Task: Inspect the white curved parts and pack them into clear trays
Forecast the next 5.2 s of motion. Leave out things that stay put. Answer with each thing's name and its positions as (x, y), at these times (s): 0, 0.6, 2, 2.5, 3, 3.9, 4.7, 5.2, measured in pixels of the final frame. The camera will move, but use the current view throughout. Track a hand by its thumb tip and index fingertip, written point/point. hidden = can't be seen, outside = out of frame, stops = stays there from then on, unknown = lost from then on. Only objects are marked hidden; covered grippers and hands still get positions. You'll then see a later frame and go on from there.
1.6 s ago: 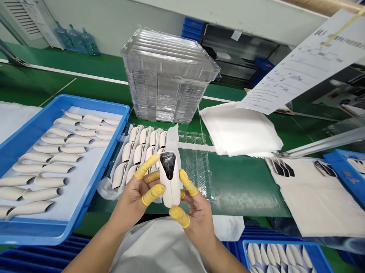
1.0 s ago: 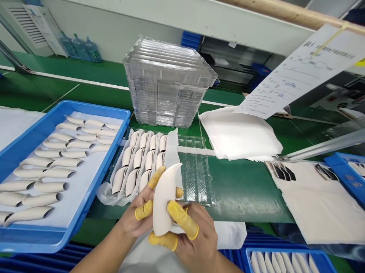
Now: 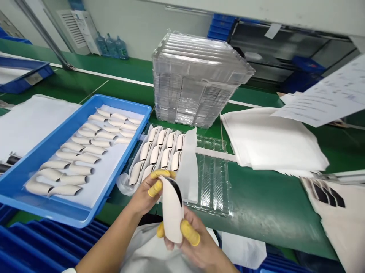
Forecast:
white curved shell pair: (172, 209) (177, 174) hidden hidden (168, 185) stops
left hand: (161, 180)/(167, 174) (176, 161)/(174, 163) (165, 175)/(168, 180) (165, 177)/(167, 181) (165, 196)/(163, 194) (177, 191)/(181, 187) (171, 202)/(177, 206) (167, 208)/(168, 213)
right hand: (187, 225)/(168, 220) (175, 203)/(175, 202) (173, 192)/(173, 187) (172, 192)/(172, 187) (176, 173)/(172, 168) (185, 159)/(186, 152) (231, 150)/(234, 145) (254, 162)/(258, 160)

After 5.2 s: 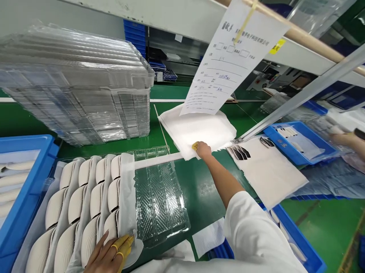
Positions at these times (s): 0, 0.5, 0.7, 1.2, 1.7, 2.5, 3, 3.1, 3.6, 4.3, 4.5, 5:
white curved shell pair: outside outside outside outside outside outside outside outside outside outside outside (19, 174)
translucent white foam sheet: (198, 130) (198, 130) (198, 128) (171, 175) (164, 193) (168, 190) (169, 187) (169, 187) (168, 187) (173, 177) stops
right hand: (192, 147)/(195, 144) (197, 138)/(199, 136) (199, 133)/(201, 132) (138, 222)/(135, 222) (121, 174)/(120, 173) (139, 144)/(142, 140) (137, 145)/(139, 141) (135, 146)/(138, 142) (131, 172)/(129, 163) (125, 167)/(124, 159) (128, 169)/(127, 165) (157, 204)/(154, 197)

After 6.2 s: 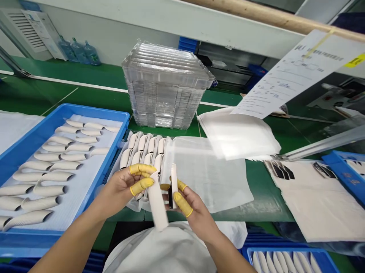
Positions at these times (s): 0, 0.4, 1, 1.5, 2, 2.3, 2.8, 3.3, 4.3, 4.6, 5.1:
white curved shell pair: (162, 197) (162, 198) (164, 192) (161, 190) (166, 189) (160, 198) (166, 183) (167, 180) (163, 191) (160, 212) (168, 188)
left hand: (155, 179)/(156, 172) (161, 176)/(161, 173) (163, 174)/(163, 170) (168, 166)/(162, 171) (157, 160)/(157, 160) (150, 161)/(156, 166) (159, 187)/(152, 157) (162, 189)/(154, 156) (154, 193)/(166, 180) (150, 210)/(172, 206) (167, 196)/(161, 169)
right hand: (173, 192)/(165, 176) (166, 204)/(157, 188) (162, 204)/(160, 177) (161, 212)/(163, 179) (181, 191)/(153, 200) (173, 210)/(146, 210) (169, 201)/(173, 176) (161, 207)/(163, 184) (162, 210)/(164, 189) (160, 237)/(164, 233) (165, 208)/(171, 180)

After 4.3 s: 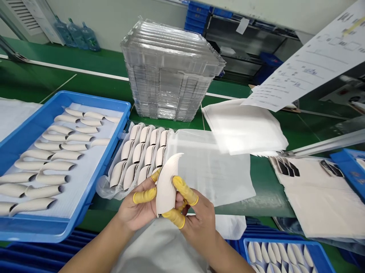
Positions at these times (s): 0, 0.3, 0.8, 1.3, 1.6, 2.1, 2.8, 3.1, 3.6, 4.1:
white curved shell pair: (167, 186) (163, 207) (171, 181) (174, 197) (180, 184) (176, 163) (164, 183) (165, 188) (165, 184) (166, 180)
left hand: (156, 189)/(170, 175) (152, 207)/(176, 203) (170, 191)/(164, 163) (161, 172)/(161, 168) (172, 164)/(171, 167) (180, 147)/(175, 153) (169, 168)/(167, 172) (168, 170)/(167, 171) (167, 170)/(166, 169) (157, 187)/(161, 186)
right hand: (164, 206)/(168, 184) (162, 233)/(166, 228) (168, 203)/(175, 175) (187, 204)/(166, 205) (182, 188)/(174, 195) (173, 188)/(171, 180) (168, 193)/(170, 192) (169, 191)/(169, 186) stops

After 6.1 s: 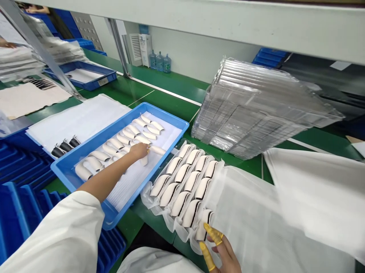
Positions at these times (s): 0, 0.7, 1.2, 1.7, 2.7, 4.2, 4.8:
white curved shell pair: (145, 155) (199, 251) outside outside (222, 267) outside (248, 263)
left hand: (151, 148)/(148, 146) (205, 235)/(207, 234) (229, 244)/(223, 228) (239, 252)/(232, 239) (245, 238)/(226, 230) unknown
right hand: (209, 243)/(205, 226) (220, 263)/(232, 234) outside/(220, 258) outside/(218, 253) outside/(232, 244) outside outside/(263, 260)

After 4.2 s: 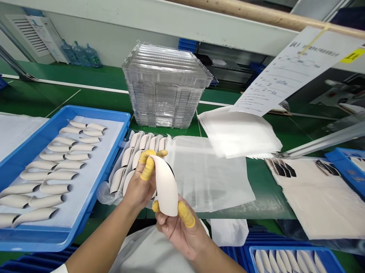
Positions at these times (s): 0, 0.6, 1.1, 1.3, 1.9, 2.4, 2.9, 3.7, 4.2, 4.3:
white curved shell pair: (166, 186) (174, 177) (169, 177) (167, 181) (179, 199) (168, 211) (173, 199) (175, 204) (170, 188) (168, 188)
right hand: (179, 200)/(161, 193) (177, 197)/(181, 170) (167, 197)/(176, 175) (168, 200)/(166, 186) (172, 179)/(180, 162) (199, 167)/(187, 186) (188, 180)/(184, 162) (191, 213)/(163, 214) (182, 198)/(166, 186) (171, 202)/(167, 182)

